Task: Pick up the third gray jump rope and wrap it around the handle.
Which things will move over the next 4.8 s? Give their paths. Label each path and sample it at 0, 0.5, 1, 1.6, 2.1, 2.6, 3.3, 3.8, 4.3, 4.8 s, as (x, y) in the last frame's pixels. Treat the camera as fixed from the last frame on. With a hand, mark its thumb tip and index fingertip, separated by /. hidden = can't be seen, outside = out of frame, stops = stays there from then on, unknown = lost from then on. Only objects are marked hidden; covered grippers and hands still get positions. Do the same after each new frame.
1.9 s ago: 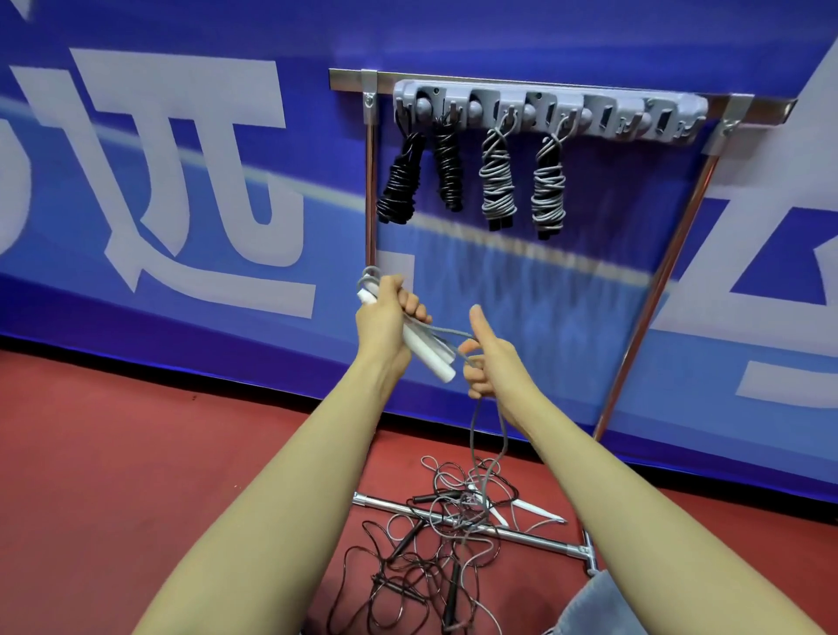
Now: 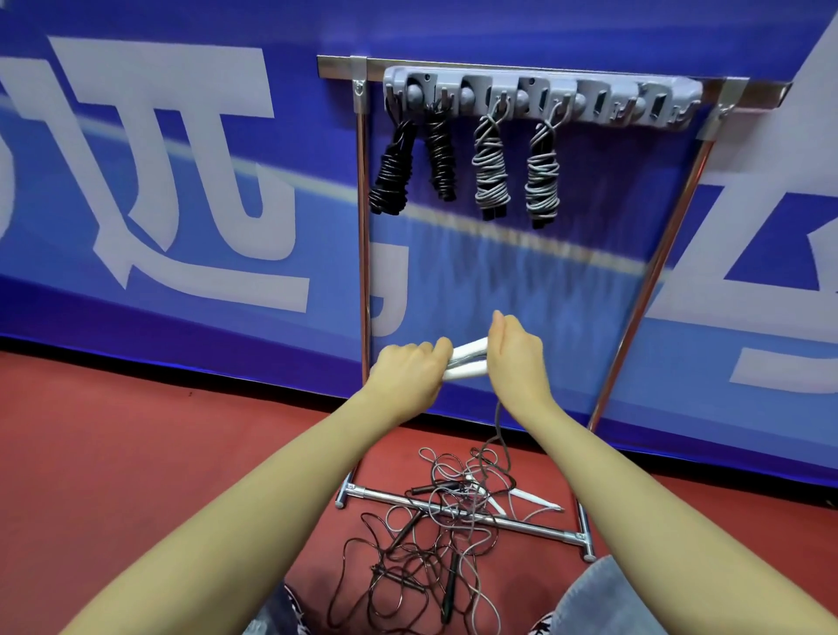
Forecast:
gray jump rope with white handles: (458, 361) (449, 363) (443, 340) (443, 357) (463, 347) (449, 322) (456, 383) (448, 309) (437, 360) (450, 382)
left hand: (424, 378)/(428, 360) (410, 356)/(421, 353) (422, 347)/(416, 338) (395, 354)/(410, 345) (429, 342)/(435, 342) (409, 341)/(418, 324) (421, 354)/(434, 358) (406, 326)/(416, 310) (396, 350)/(411, 339) (411, 348)/(424, 356)
right hand: (496, 313)/(499, 347) (481, 339)/(476, 355) (486, 343)/(476, 352) (483, 326)/(469, 314) (485, 346)/(482, 343) (477, 365)/(492, 374) (466, 347)/(483, 330) (456, 352)/(473, 356) (470, 349)/(452, 355) (465, 352)/(481, 346)

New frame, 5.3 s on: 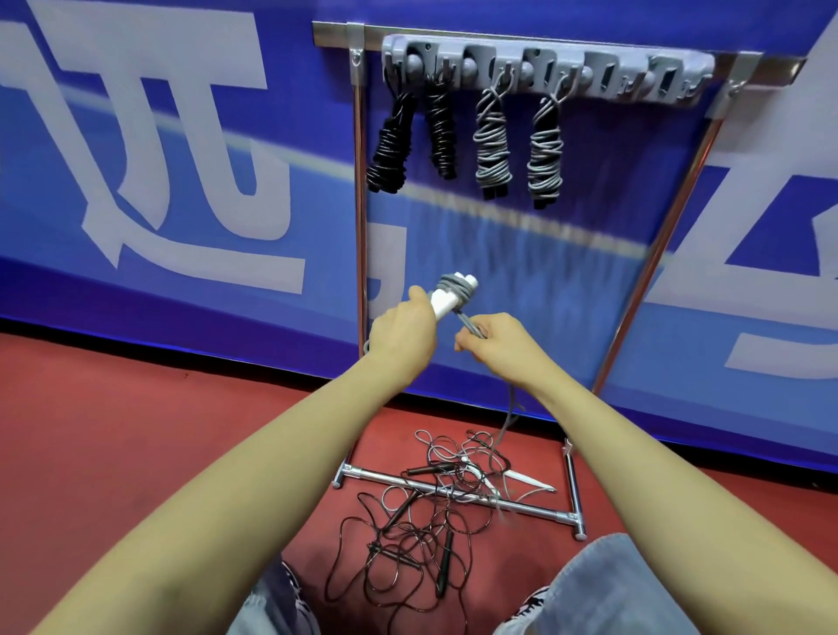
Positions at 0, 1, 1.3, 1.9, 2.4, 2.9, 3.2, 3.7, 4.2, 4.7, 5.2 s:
gray jump rope with white handles: (445, 300) (461, 353) (463, 286) (454, 311) (452, 359) (454, 267) (446, 293) (447, 377) (454, 307) (443, 312) (437, 343)
left hand: (419, 318)/(416, 305) (421, 320)/(432, 327) (444, 294)/(433, 283) (413, 312)/(426, 302) (415, 329)/(422, 339) (437, 282)/(426, 277) (404, 310)/(412, 294) (407, 350)/(415, 360) (447, 319)/(435, 304) (411, 329)/(410, 309) (392, 312)/(391, 325)
right hand: (463, 339)/(465, 353) (471, 316)/(482, 321) (473, 315)/(483, 332) (484, 311)/(478, 308) (476, 305)/(489, 317) (475, 302)/(489, 321) (467, 322)/(478, 326) (472, 318)/(472, 314) (475, 325)/(483, 341) (459, 346)/(472, 355) (469, 327)/(458, 327)

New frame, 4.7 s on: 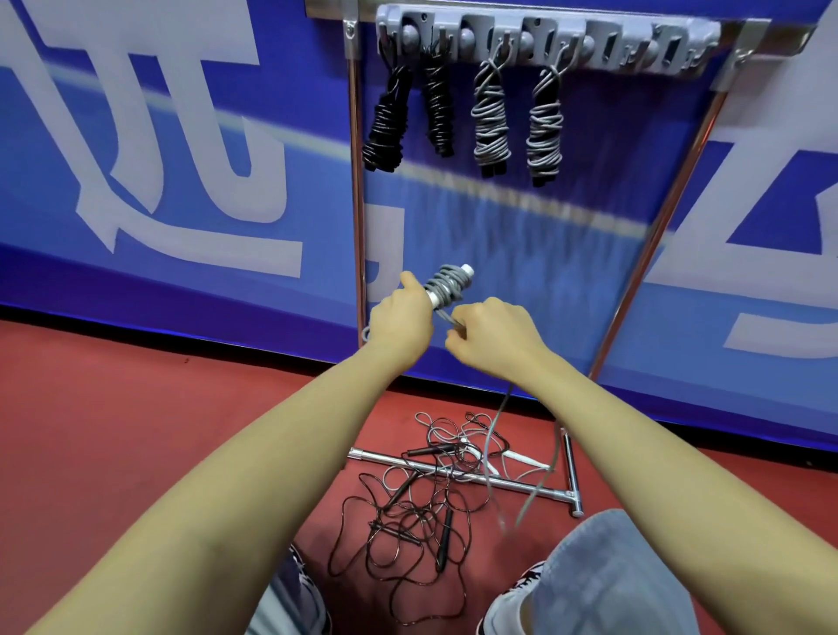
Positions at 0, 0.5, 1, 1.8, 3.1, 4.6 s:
gray jump rope with white handles: (440, 291) (435, 322) (447, 329) (447, 287) (441, 272) (446, 258)
left hand: (408, 308)/(407, 289) (389, 291)/(388, 304) (437, 281)/(416, 294) (404, 289)/(415, 270) (432, 301)/(415, 289) (445, 292)/(424, 295)
right hand: (456, 325)/(470, 333) (467, 306)/(455, 306) (460, 290)/(474, 303) (453, 328)/(462, 332) (458, 315)/(474, 318) (457, 303)/(461, 300)

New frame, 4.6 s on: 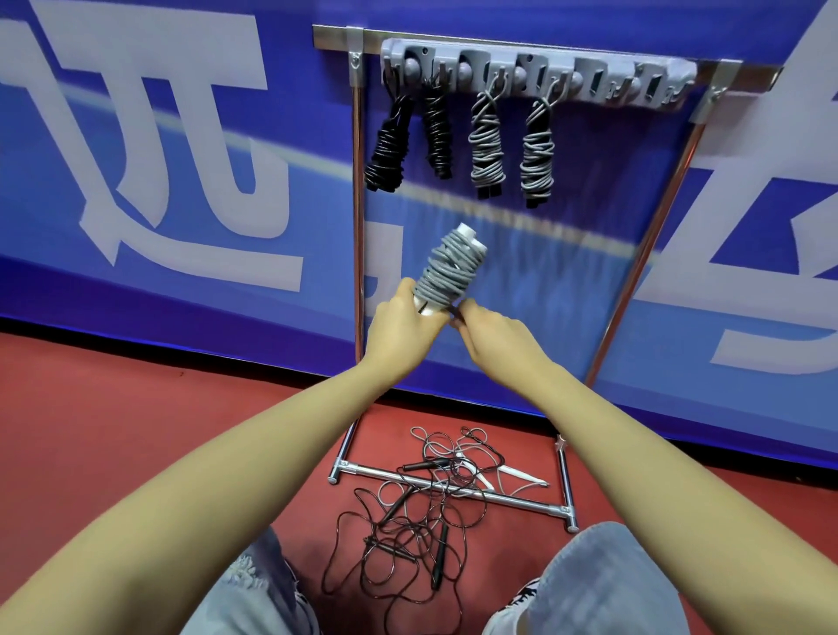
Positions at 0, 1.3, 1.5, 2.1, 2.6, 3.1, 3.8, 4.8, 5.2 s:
gray jump rope with white handles: (445, 275) (433, 366) (436, 354) (444, 326) (424, 387) (439, 381) (455, 382) (445, 365) (438, 373)
left hand: (444, 307)/(424, 309) (378, 361)/(394, 357) (396, 336)/(407, 303) (430, 371)/(433, 317) (425, 406)/(427, 386) (454, 397)/(434, 371) (455, 408)/(431, 374) (433, 380)/(433, 352) (423, 382)/(429, 357)
right hand: (455, 318)/(459, 314) (420, 350)/(436, 340) (430, 334)/(433, 331) (444, 334)/(437, 339) (437, 376)/(437, 376) (467, 377)/(461, 363) (474, 398)/(455, 381) (470, 364)/(483, 357) (467, 363)/(456, 357)

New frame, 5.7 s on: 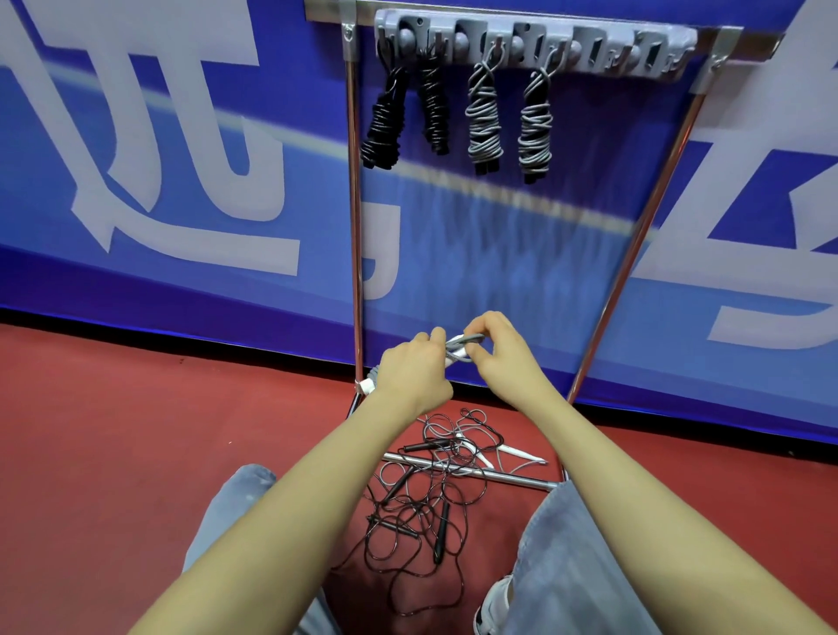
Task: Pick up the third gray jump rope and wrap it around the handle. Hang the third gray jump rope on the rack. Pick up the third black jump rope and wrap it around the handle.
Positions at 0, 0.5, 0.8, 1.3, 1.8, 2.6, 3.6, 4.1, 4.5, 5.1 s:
gray jump rope with white handles: (448, 354) (449, 353) (455, 348) (453, 342) (431, 345) (471, 329) (562, 168) (594, 115) (591, 131) (589, 137)
left hand: (435, 369)/(435, 347) (457, 343)/(442, 351) (450, 338)/(440, 346) (462, 333)/(450, 336) (465, 362)/(430, 354) (463, 349)/(451, 321) (576, 104)/(579, 113) (613, 47)/(614, 62) (600, 74)/(607, 87) (475, 243)/(481, 249)
right hand: (471, 345)/(468, 343) (473, 343)/(471, 345) (469, 351)/(460, 337) (476, 338)/(467, 331) (476, 334)/(473, 333) (492, 286)/(493, 291) (594, 86)/(583, 93) (637, 46)/(633, 48) (633, 65)/(625, 64) (523, 252)/(514, 241)

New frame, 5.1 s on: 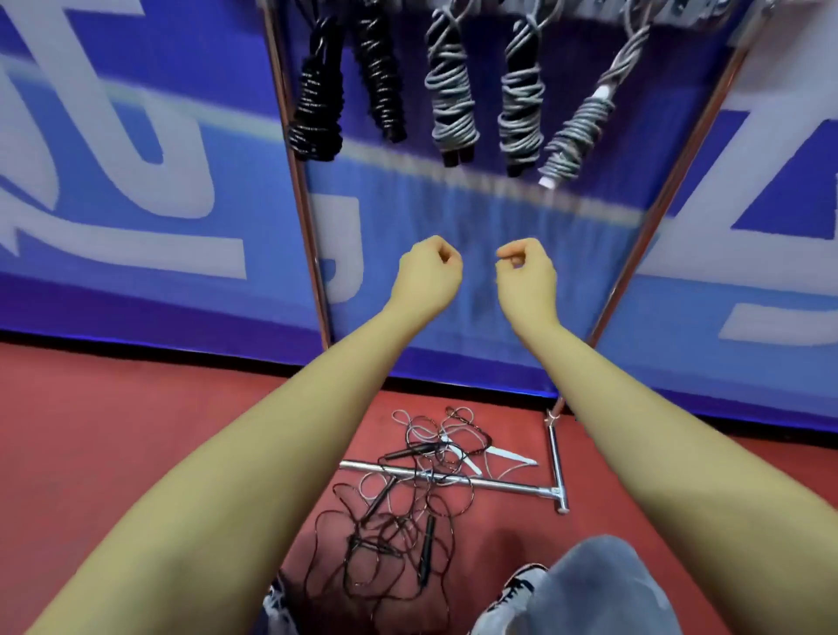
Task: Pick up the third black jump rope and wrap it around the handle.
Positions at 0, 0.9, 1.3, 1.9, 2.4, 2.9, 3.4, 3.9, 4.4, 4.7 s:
black jump rope: (414, 460) (414, 460) (414, 446) (405, 419) (422, 361) (445, 322) (469, 270) (440, 276) (438, 276) (427, 297)
left hand: (448, 259)/(456, 267) (392, 469)/(400, 464) (405, 456)/(407, 461) (405, 383)/(406, 383) (413, 264)/(411, 272) (431, 333)/(439, 334) (404, 326)/(396, 309) (443, 325)/(449, 349) (418, 237)/(409, 282) (435, 346)/(431, 365)
right hand: (511, 267)/(499, 253) (431, 470)/(425, 456) (423, 444)/(408, 431) (436, 367)/(423, 352) (393, 369)/(394, 368) (463, 275)/(449, 293) (475, 257)/(478, 280) (493, 241)/(467, 259) (440, 316)/(425, 339) (495, 214)/(467, 231)

